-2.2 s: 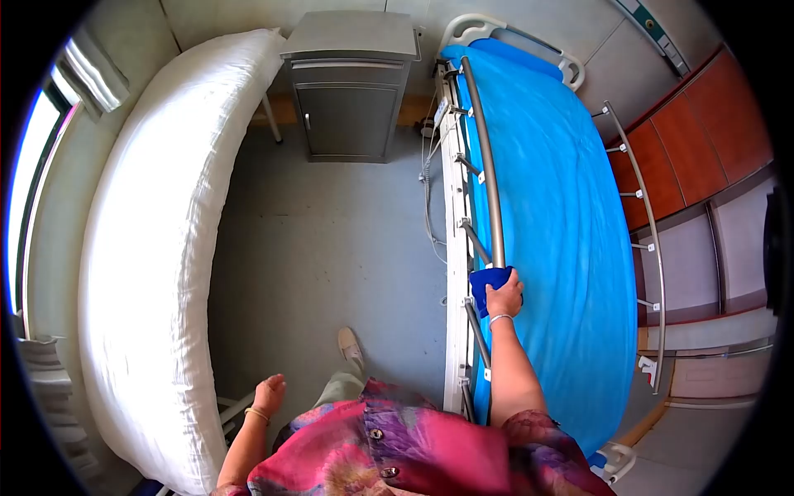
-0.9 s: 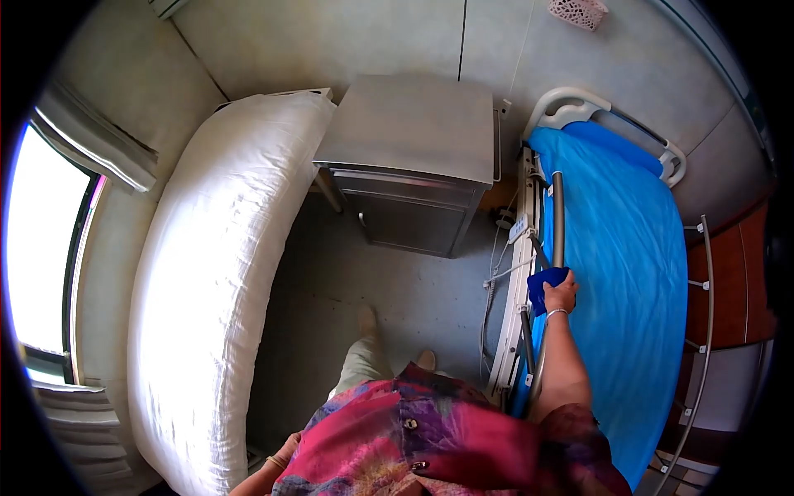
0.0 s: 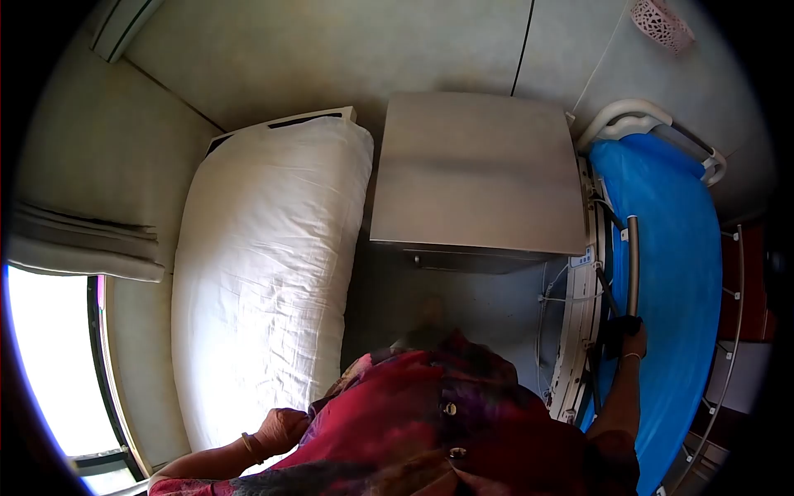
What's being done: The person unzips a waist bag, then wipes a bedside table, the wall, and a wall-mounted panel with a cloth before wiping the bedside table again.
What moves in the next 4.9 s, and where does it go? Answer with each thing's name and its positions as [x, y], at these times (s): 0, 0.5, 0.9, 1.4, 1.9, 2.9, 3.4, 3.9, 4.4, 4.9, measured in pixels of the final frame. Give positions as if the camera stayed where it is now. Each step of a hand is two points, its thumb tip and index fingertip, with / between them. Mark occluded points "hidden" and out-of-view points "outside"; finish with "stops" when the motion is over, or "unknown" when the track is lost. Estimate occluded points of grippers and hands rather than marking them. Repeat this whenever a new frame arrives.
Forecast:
dark blue cloth: [619, 334] [615, 342] [591, 334] [474, 210] stops
left hand: [308, 425]/[302, 428] [330, 381]/[314, 378] [371, 269]/[349, 259] [338, 201]/[322, 185] [311, 205]/[302, 203] [276, 225]/[268, 214] [292, 214]/[307, 208] [316, 200]/[307, 204] [351, 193]/[345, 194] [335, 217]/[339, 215]
right hand: [627, 331]/[638, 319] [627, 353]/[642, 336] [597, 345]/[619, 332] [461, 249]/[489, 229] [354, 266]/[368, 247] [357, 288]/[362, 294] [356, 262]/[359, 267] [377, 278]/[373, 276] [363, 227]/[369, 210] [339, 244]/[341, 242]

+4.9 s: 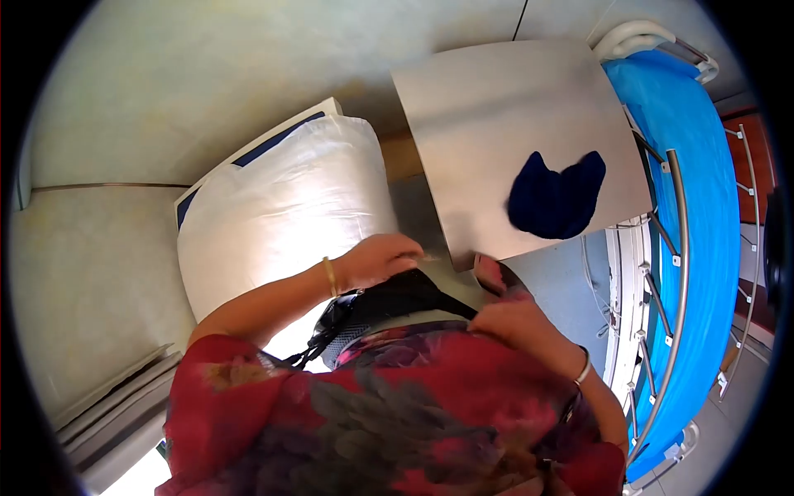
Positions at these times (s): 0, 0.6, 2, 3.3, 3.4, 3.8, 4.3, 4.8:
left hand: [417, 276]/[415, 268] [346, 306]/[348, 294] [362, 264]/[360, 260] [374, 286]/[399, 291] [373, 301]/[400, 306] [381, 285]/[383, 277] [369, 238]/[370, 242] [365, 236]/[368, 242]
right hand: [474, 338]/[471, 332] [474, 350]/[481, 345] [403, 284]/[410, 278] [442, 330]/[435, 328] stops

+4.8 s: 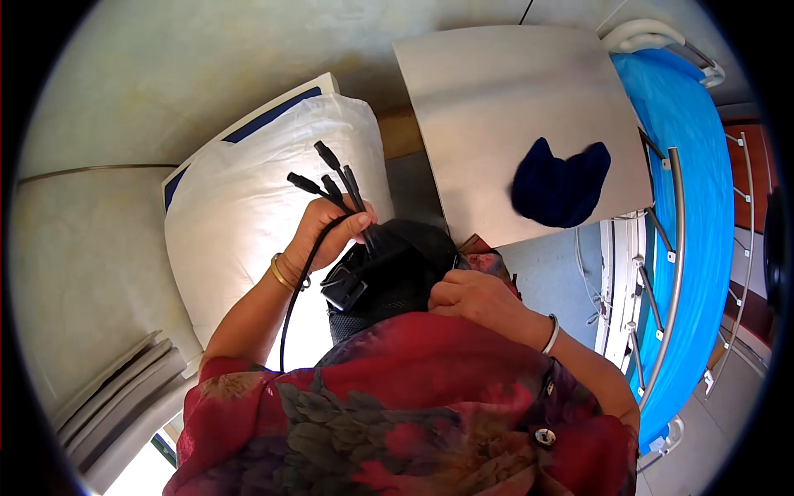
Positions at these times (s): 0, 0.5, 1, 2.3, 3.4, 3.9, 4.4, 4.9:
left hand: [367, 217]/[369, 224] [359, 277]/[381, 269] [347, 247]/[350, 241] [339, 260]/[337, 255] [367, 265]/[376, 256] [400, 268]/[411, 262] [446, 282]/[455, 285] [358, 251]/[360, 245]
right hand: [444, 318]/[436, 318] [447, 295]/[435, 288] [398, 265]/[390, 247] [519, 329]/[520, 312] [429, 276]/[418, 250] [481, 334]/[473, 334] [491, 337]/[485, 335] [486, 337]/[468, 337]

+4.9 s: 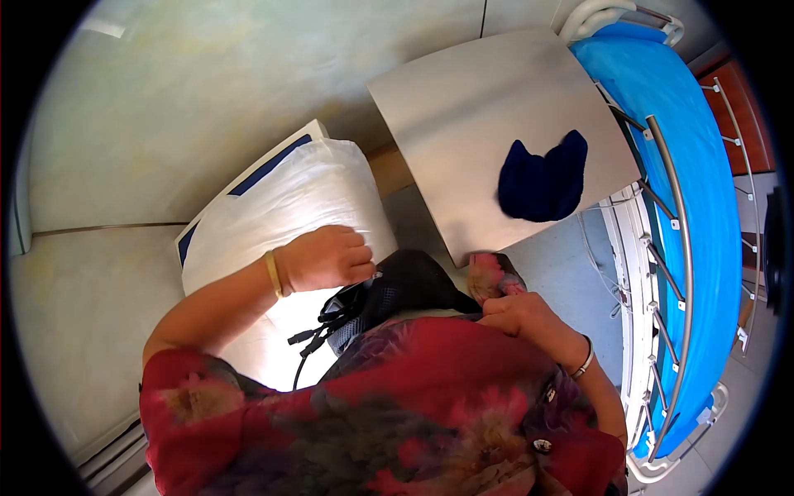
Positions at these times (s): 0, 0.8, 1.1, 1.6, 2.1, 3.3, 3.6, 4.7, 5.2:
left hand: [361, 273]/[362, 268] [318, 351]/[324, 335] [327, 350]/[325, 352] [331, 353]/[333, 352] [311, 343]/[306, 349] [310, 321]/[300, 335] [312, 323]/[302, 337] [305, 311]/[302, 327] [300, 294]/[292, 310]
right hand: [492, 332]/[474, 335] [484, 327]/[461, 324] [482, 318]/[459, 317] [474, 320]/[455, 314] [471, 312]/[453, 306] [357, 262]/[359, 263] [353, 274]/[344, 266] [346, 261]/[344, 263] [369, 258]/[369, 252]

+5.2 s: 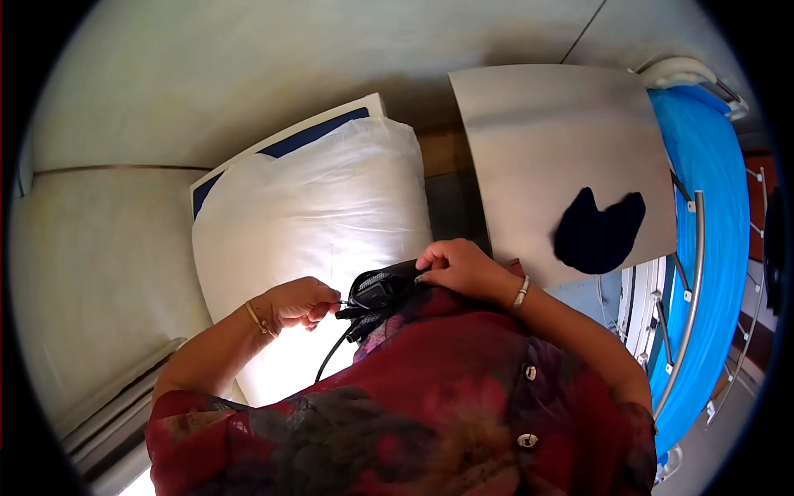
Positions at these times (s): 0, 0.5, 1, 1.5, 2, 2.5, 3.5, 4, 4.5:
left hand: [339, 295]/[329, 312] [350, 283]/[343, 303] [343, 292]/[339, 309] [347, 299]/[339, 312] [367, 285]/[367, 287] [367, 294]/[363, 291] [539, 274]/[531, 259] [499, 335]/[504, 319] [514, 359]/[500, 336]
right hand: [424, 277]/[424, 269] [437, 266]/[434, 262] [439, 284]/[427, 266] [450, 295]/[437, 283] [478, 288]/[472, 275] [462, 288]/[454, 273] [542, 358]/[545, 342] [521, 430]/[525, 414] [487, 469]/[497, 458]

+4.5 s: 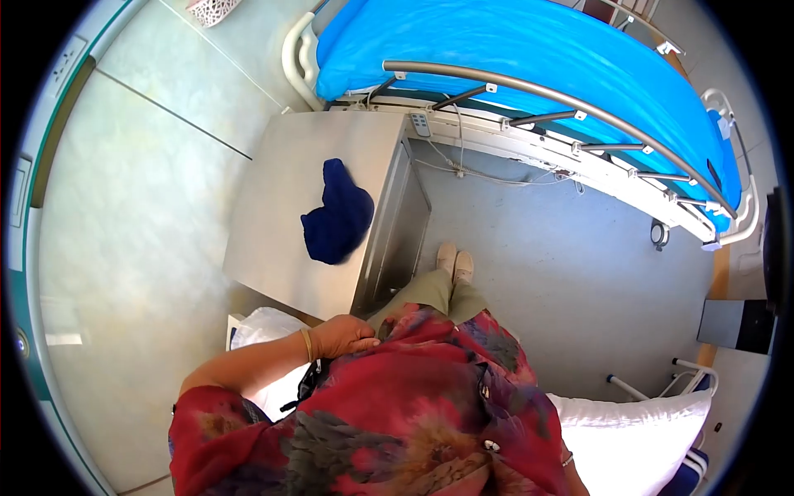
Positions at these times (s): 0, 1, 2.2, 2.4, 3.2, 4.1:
dark blue cloth: [337, 219] [337, 219] [324, 292] [330, 280] [366, 187] [298, 166]
left hand: [379, 344]/[365, 343] [316, 397]/[317, 397] [333, 328]/[327, 297] [343, 308]/[339, 276] [397, 157]/[388, 131] [285, 115]/[277, 109]
right hand: [526, 419]/[525, 400] [426, 347]/[418, 331] [464, 317]/[465, 317] [467, 314]/[470, 314] [486, 308]/[486, 308] [479, 304]/[481, 305]

